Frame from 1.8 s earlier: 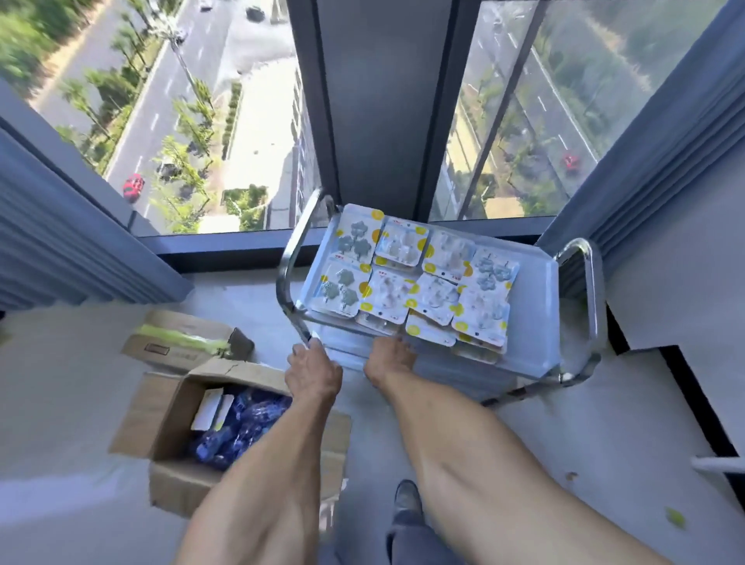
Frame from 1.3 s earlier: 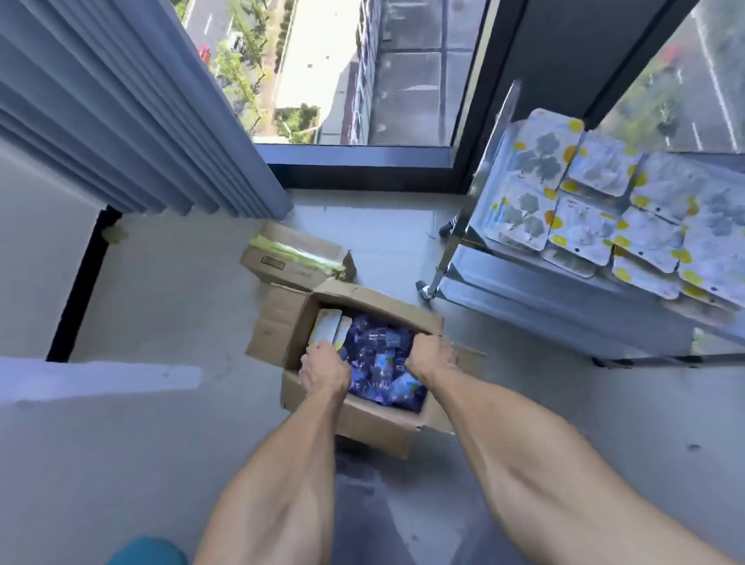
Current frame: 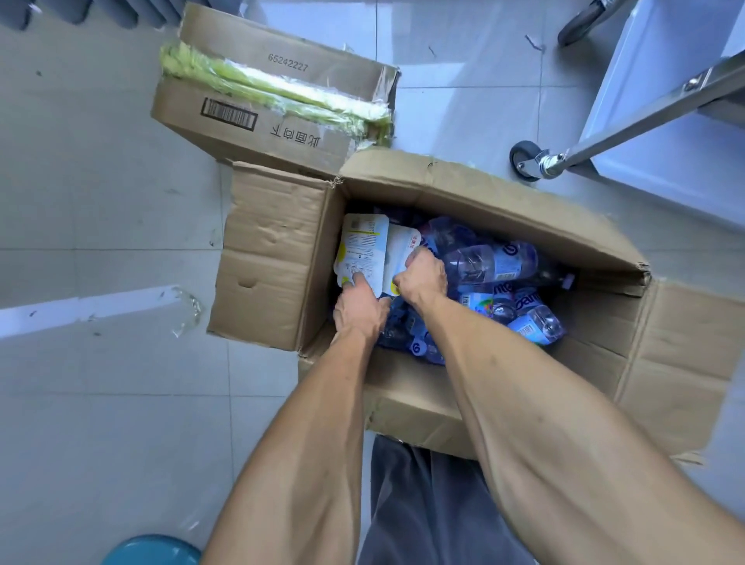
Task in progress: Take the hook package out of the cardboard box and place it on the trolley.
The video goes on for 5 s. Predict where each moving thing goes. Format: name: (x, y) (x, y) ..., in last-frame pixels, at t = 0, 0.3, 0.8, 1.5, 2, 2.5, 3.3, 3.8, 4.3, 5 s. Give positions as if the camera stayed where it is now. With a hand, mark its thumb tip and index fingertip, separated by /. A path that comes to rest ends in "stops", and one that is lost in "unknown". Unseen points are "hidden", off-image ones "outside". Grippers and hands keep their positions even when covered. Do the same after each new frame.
hook package with white oval hooks: (362, 250) (348, 253) (402, 310) (395, 317) (388, 314) (406, 301) (465, 260) hidden hidden hidden
hook package with grey flower hooks: (399, 256) (383, 258) (439, 293) (469, 327) (458, 338) (474, 340) (596, 329) hidden hidden hidden
left hand: (383, 297)/(360, 286) (351, 293)/(352, 294) (395, 334)/(387, 305) (389, 335)/(393, 343) (392, 326)/(379, 328) (400, 311)/(394, 319) (450, 274)/(439, 274) unknown
right hand: (408, 278)/(410, 265) (412, 278)/(419, 260) (456, 324)/(459, 318) (491, 329)/(490, 307) (459, 339)/(454, 327) (452, 328)/(450, 317) (619, 300)/(603, 274) unknown

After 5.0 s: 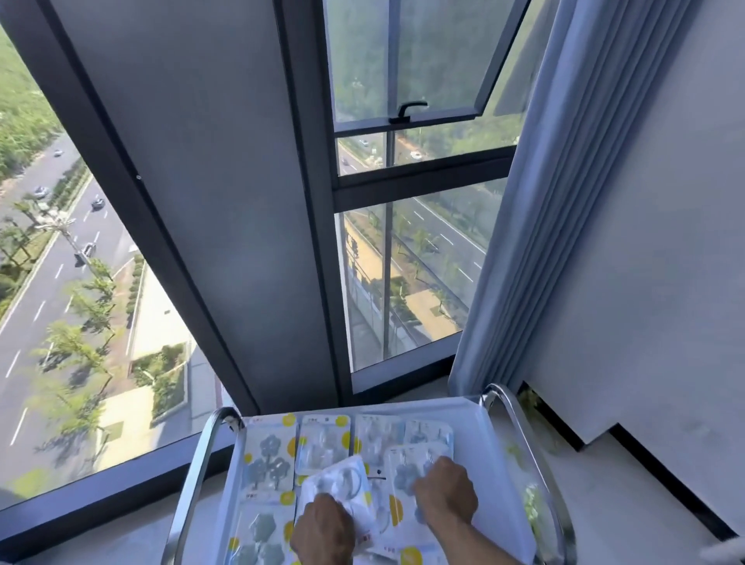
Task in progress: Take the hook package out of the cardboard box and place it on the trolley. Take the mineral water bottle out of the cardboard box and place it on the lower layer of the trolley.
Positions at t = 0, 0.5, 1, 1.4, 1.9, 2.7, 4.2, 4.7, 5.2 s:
hook package with white oval hooks: (338, 499) (325, 456) (288, 521) (260, 534) (260, 530) stops
hook package with grey flower hooks: (417, 494) (408, 463) (363, 513) (326, 545) (319, 538) stops
left hand: (336, 489)/(331, 496) (322, 445)/(323, 453) (290, 502)/(284, 510) (253, 517)/(249, 526) (251, 516)/(245, 523) outside outside outside outside
right hand: (425, 480)/(432, 470) (405, 434)/(412, 431) (365, 475)/(370, 475) (326, 514)/(328, 511) (318, 513)/(325, 507) outside outside outside outside

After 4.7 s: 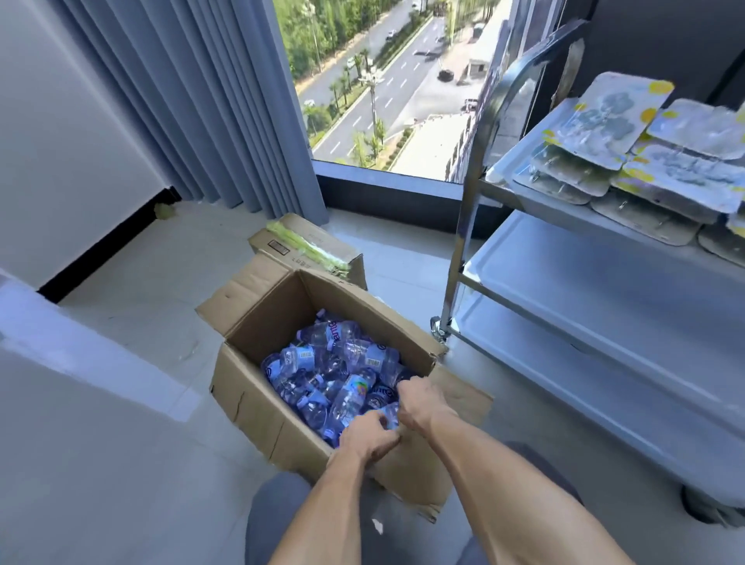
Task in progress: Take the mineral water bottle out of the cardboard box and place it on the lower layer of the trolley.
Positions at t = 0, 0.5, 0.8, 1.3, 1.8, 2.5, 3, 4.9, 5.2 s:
clear Ganten water bottle: (385, 418) (385, 418) (385, 418) (385, 418) (378, 420) (384, 423) (382, 397) (506, 479) (512, 484)
left hand: (394, 440)/(388, 440) (407, 441)/(402, 441) (409, 439)/(402, 438) (380, 431)/(372, 429) (381, 429)/(359, 423) (381, 434)/(376, 418) (387, 416)/(367, 399) (485, 476)/(503, 487) (490, 492)/(511, 493)
right hand: (406, 400)/(406, 395) (402, 413)/(409, 406) (396, 411)/(402, 408) (398, 391)/(395, 393) (394, 395)/(393, 392) (395, 388)/(391, 386) (401, 365)/(394, 361) (527, 465)/(524, 466) (545, 473)/(540, 464)

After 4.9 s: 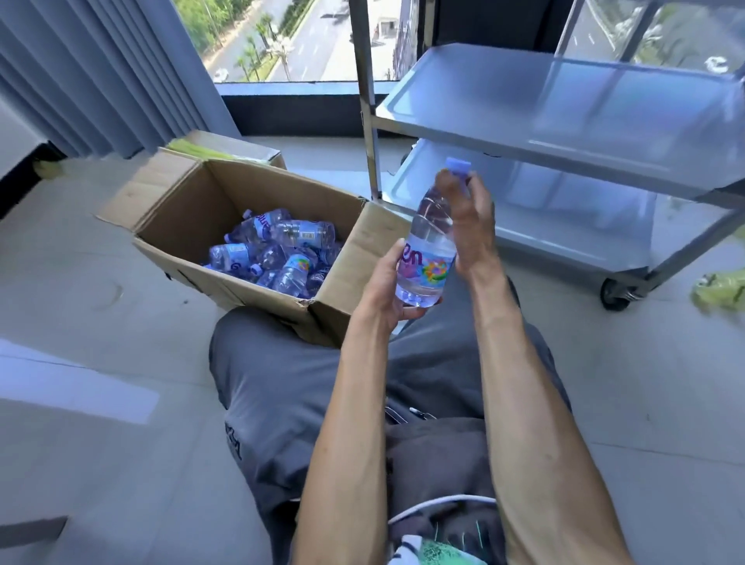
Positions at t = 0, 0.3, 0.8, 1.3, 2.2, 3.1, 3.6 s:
clear Ganten water bottle: (432, 239) (437, 238) (443, 234) (424, 170) (551, 131) (483, 80) (479, 80)
left hand: (410, 239)/(434, 259) (417, 249)/(440, 256) (428, 241)/(451, 255) (397, 182)/(416, 189) (476, 152)/(484, 134) (447, 142)/(443, 146) (447, 142)/(444, 144)
right hand: (437, 180)/(436, 189) (451, 171)/(452, 188) (466, 165)/(466, 158) (406, 157)/(425, 161) (528, 132)/(554, 122) (468, 76)/(497, 65) (465, 115)/(489, 106)

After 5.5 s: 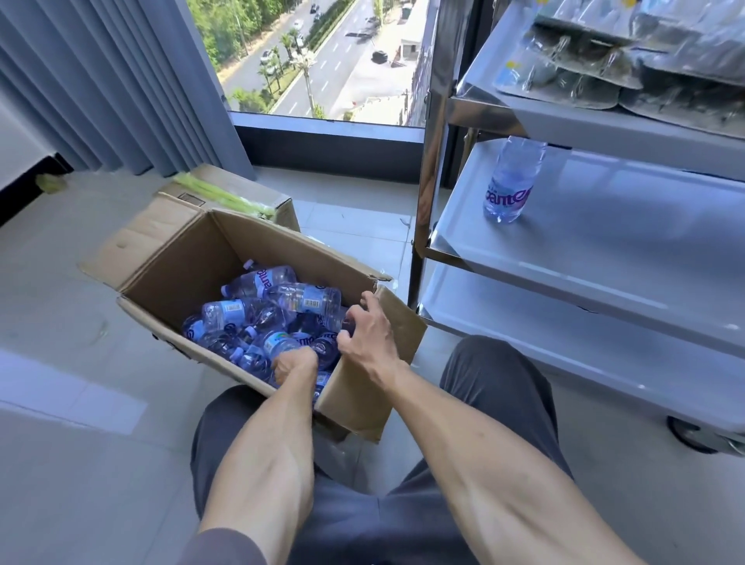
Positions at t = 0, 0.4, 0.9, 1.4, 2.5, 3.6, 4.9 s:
clear Ganten water bottle: (281, 348) (288, 336) (364, 327) (492, 332) (566, 198) (553, 182) (553, 182)
left hand: (305, 352)/(292, 360) (299, 309)/(280, 312) (349, 282)/(330, 267) (419, 304)/(440, 324) (490, 268)/(474, 254) (481, 284)/(476, 260) unknown
right hand: (347, 333)/(350, 325) (363, 315)/(361, 301) (400, 321)/(403, 292) (511, 295)/(469, 297) (531, 218)/(577, 181) (530, 202)/(575, 182) (368, 311)/(357, 292)

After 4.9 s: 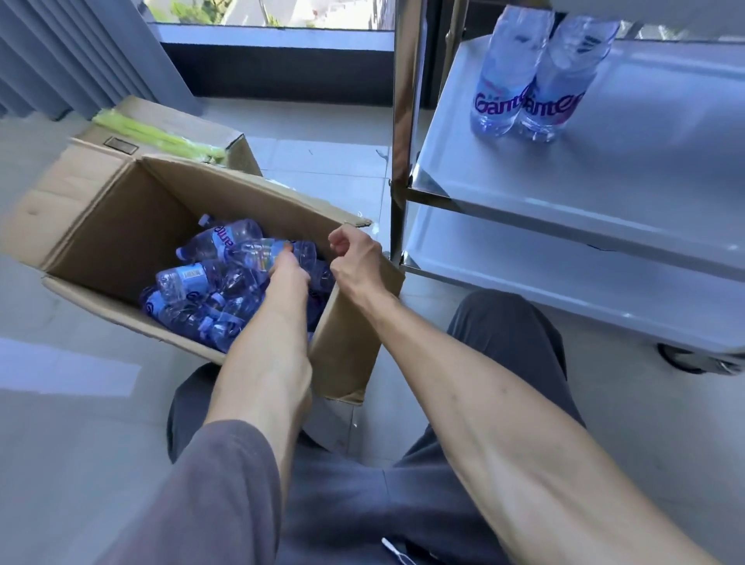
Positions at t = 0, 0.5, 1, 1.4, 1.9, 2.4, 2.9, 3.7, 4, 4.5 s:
clear Ganten water bottle: hidden (283, 271) (284, 241) (415, 314) (451, 319) (442, 321) (496, 309) (645, 114) (643, 107) (632, 102)
right hand: (345, 267)/(330, 247) (348, 263)/(333, 245) (320, 223)/(325, 224) (398, 267)/(417, 236) (430, 281)/(471, 244) (429, 282)/(443, 267) (475, 299)/(500, 262) (579, 161)/(634, 118) (589, 156)/(645, 127) (598, 183)/(621, 153)

